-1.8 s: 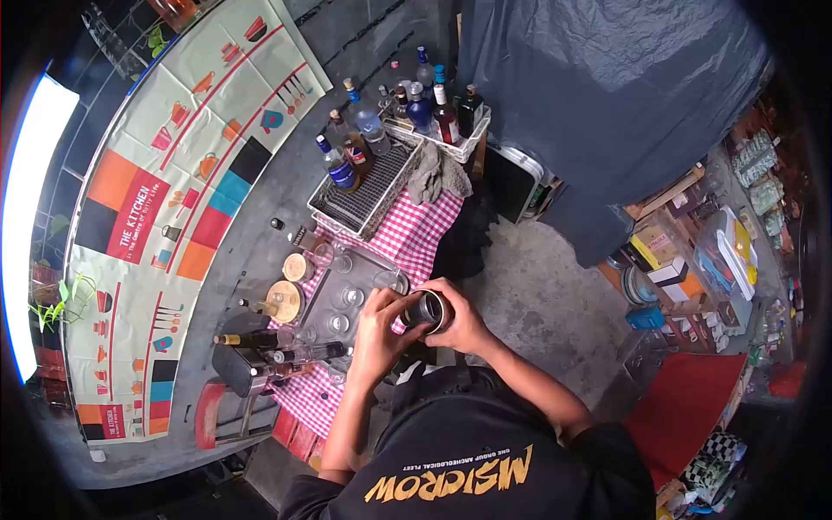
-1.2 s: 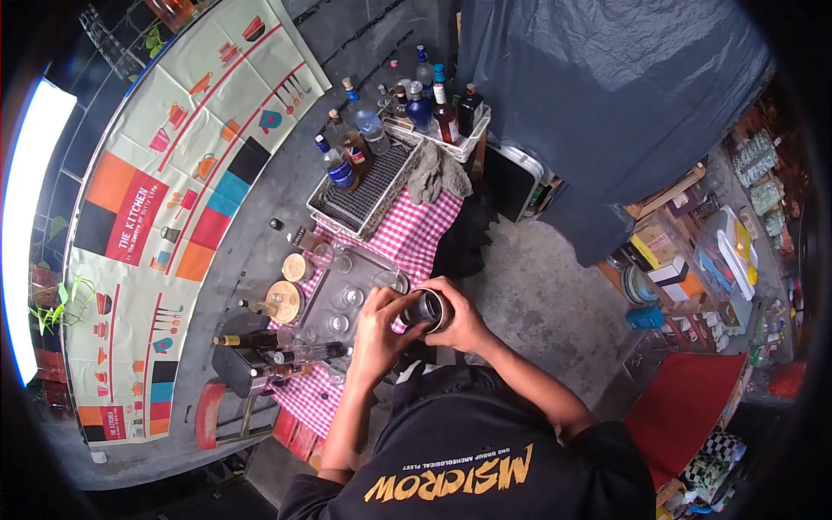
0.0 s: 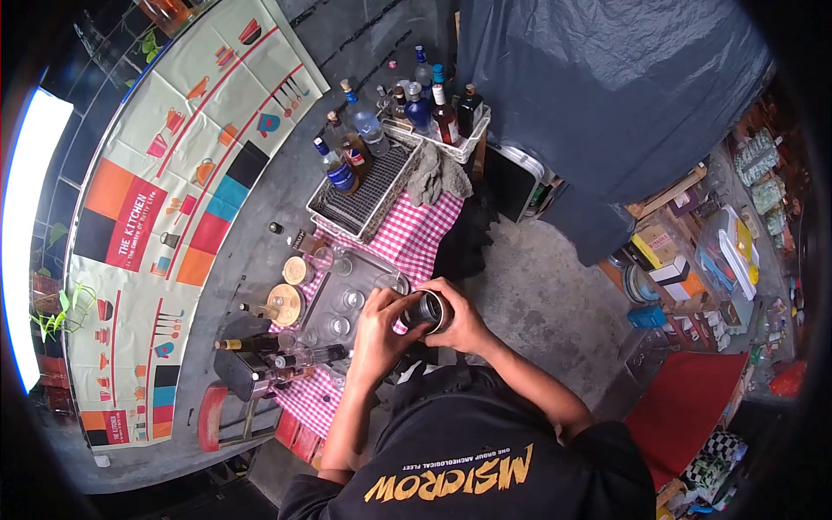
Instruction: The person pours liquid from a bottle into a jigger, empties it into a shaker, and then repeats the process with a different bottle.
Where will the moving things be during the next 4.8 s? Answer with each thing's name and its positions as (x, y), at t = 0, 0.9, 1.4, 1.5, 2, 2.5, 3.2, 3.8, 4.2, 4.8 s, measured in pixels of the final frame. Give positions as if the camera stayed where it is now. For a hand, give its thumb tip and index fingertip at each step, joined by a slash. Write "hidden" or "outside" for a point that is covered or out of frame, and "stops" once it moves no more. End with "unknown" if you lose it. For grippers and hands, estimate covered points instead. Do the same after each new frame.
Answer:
left hand: (422, 329)/(420, 293) (422, 328)/(419, 293) (423, 330)/(419, 295) (423, 330)/(419, 295) (423, 337)/(419, 304) stops

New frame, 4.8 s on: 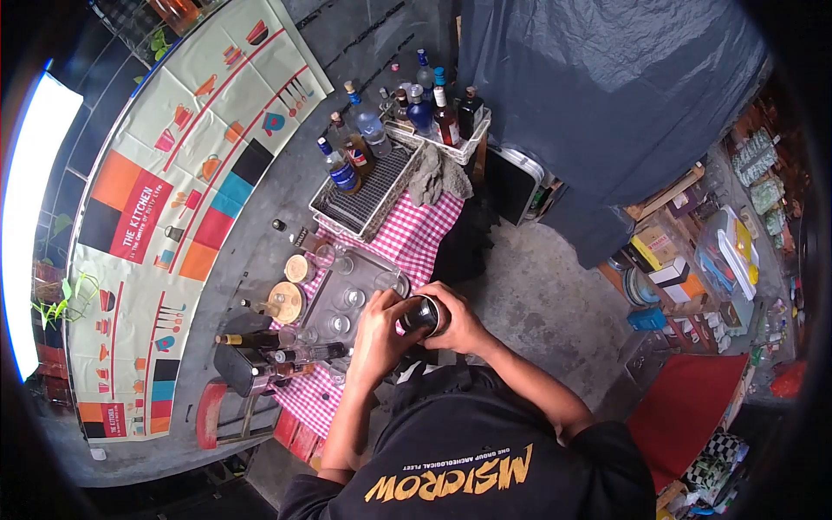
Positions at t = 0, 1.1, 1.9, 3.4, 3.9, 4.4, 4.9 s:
clear jigger: (412, 318) (414, 322) (414, 324) (415, 326) (414, 327) (391, 326) (326, 350)
dark metal shaker cup: (432, 315) (434, 322) (434, 323) (435, 324) (433, 326) (416, 322) (348, 335)
left hand: (418, 333)/(417, 302) (419, 337)/(419, 305) (420, 337)/(420, 307) (420, 337)/(421, 308) (418, 338)/(420, 310) (400, 342)/(390, 309) (333, 363)/(320, 334)
right hand: (420, 341)/(416, 292) (423, 346)/(418, 298) (423, 347)/(417, 298) (424, 347)/(416, 300) (425, 349)/(415, 301) (418, 342)/(416, 298) (369, 355)/(374, 311)

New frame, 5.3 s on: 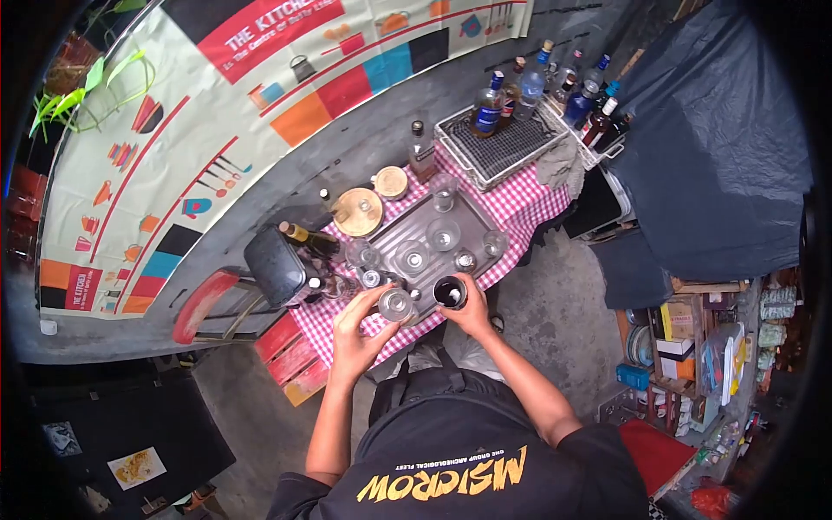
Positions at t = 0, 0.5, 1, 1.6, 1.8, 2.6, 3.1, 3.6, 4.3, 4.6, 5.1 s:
clear jigger: (395, 305) (343, 316) (339, 313) (339, 302) (341, 305) (353, 289) (377, 282) (378, 285) (377, 290) stops
dark metal shaker cup: (450, 292) (431, 294) (409, 294) (427, 298) stops
glass liquor bottle with dark neck label: (385, 279) (385, 279) (385, 279) (391, 281) (388, 279) (440, 252) (477, 289) (487, 287) stops
left hand: (397, 323)/(389, 286) (349, 330)/(335, 300) (343, 330)/(330, 299) (343, 322)/(332, 287) (345, 324)/(333, 290) (358, 307)/(346, 273) (381, 302)/(371, 263) (384, 306)/(372, 265) (382, 311)/(372, 272) stops
right hand: (438, 307)/(453, 277) (425, 308)/(434, 277) (396, 306)/(402, 269) (380, 296)/(386, 270) (377, 295)/(384, 272) (434, 262)/(435, 234) (461, 308)/(472, 268) (475, 315)/(505, 273) (471, 323)/(510, 274) (472, 325)/(511, 269) (473, 328)/(514, 268)

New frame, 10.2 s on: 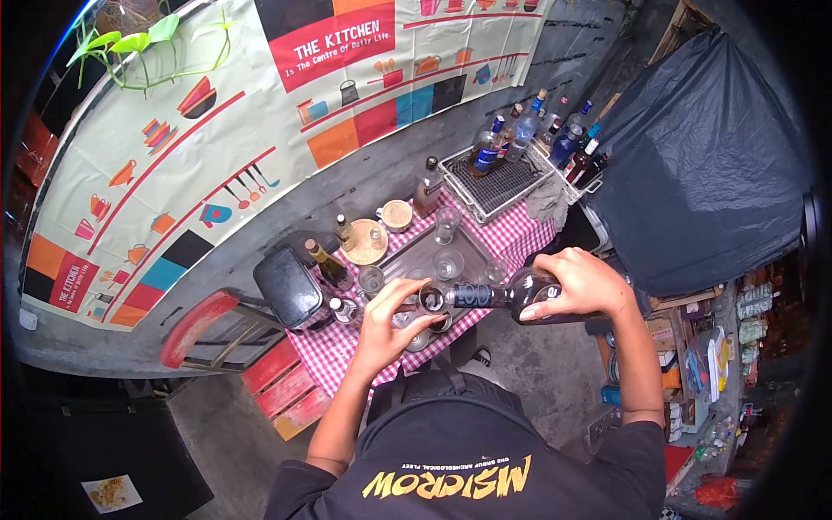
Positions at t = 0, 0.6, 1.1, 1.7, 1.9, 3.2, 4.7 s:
clear jigger: (433, 298) (433, 295) (431, 291) (425, 287) (411, 288) (342, 319) (382, 318)
glass liquor bottle with dark neck label: (526, 295) (526, 294) (525, 293) (518, 301) (496, 292) (396, 306) (397, 306)
left hand: (437, 319)/(429, 281) (437, 317)/(430, 278) (434, 313)/(428, 274) (429, 308)/(420, 270) (416, 307)/(407, 271) (354, 334)/(334, 305) (390, 333)/(376, 304)
right hand: (524, 322)/(545, 278) (524, 320)/(545, 276) (523, 318)/(540, 278) (519, 325)/(521, 284) (497, 322)/(497, 276) (383, 319)/(392, 294) (436, 335)/(439, 299)

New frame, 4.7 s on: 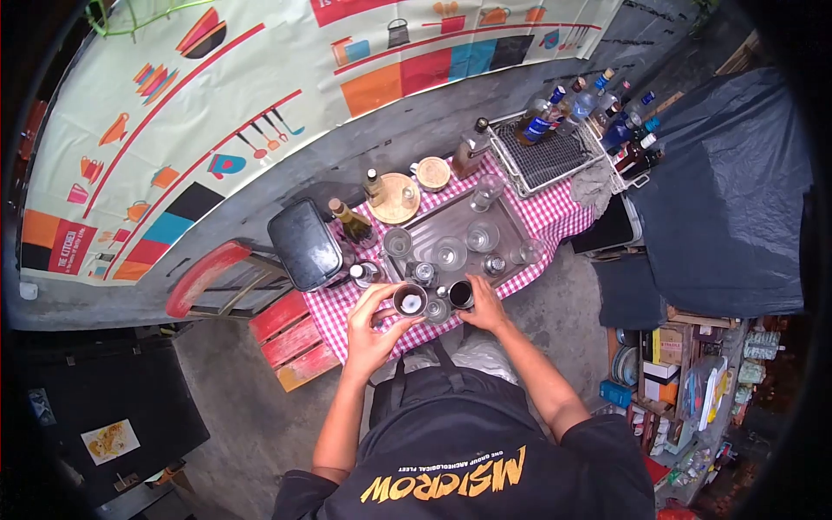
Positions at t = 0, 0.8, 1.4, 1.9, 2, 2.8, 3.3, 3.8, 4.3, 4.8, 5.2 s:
clear jigger: (410, 302) (500, 298) (607, 313) (629, 320) stops
dark metal shaker cup: (462, 295) (513, 293) (620, 313) (634, 321) (635, 321) (636, 324) stops
left hand: (416, 320)/(404, 285) (507, 318)/(497, 283) (605, 328)/(608, 299) (621, 335)/(632, 306) (623, 337)/(635, 308) stops
right hand: (458, 312)/(468, 273) (497, 310)/(510, 277) (591, 333)/(605, 294) (604, 342)/(621, 298) (605, 343)/(621, 299) (609, 346)/(623, 301) stops

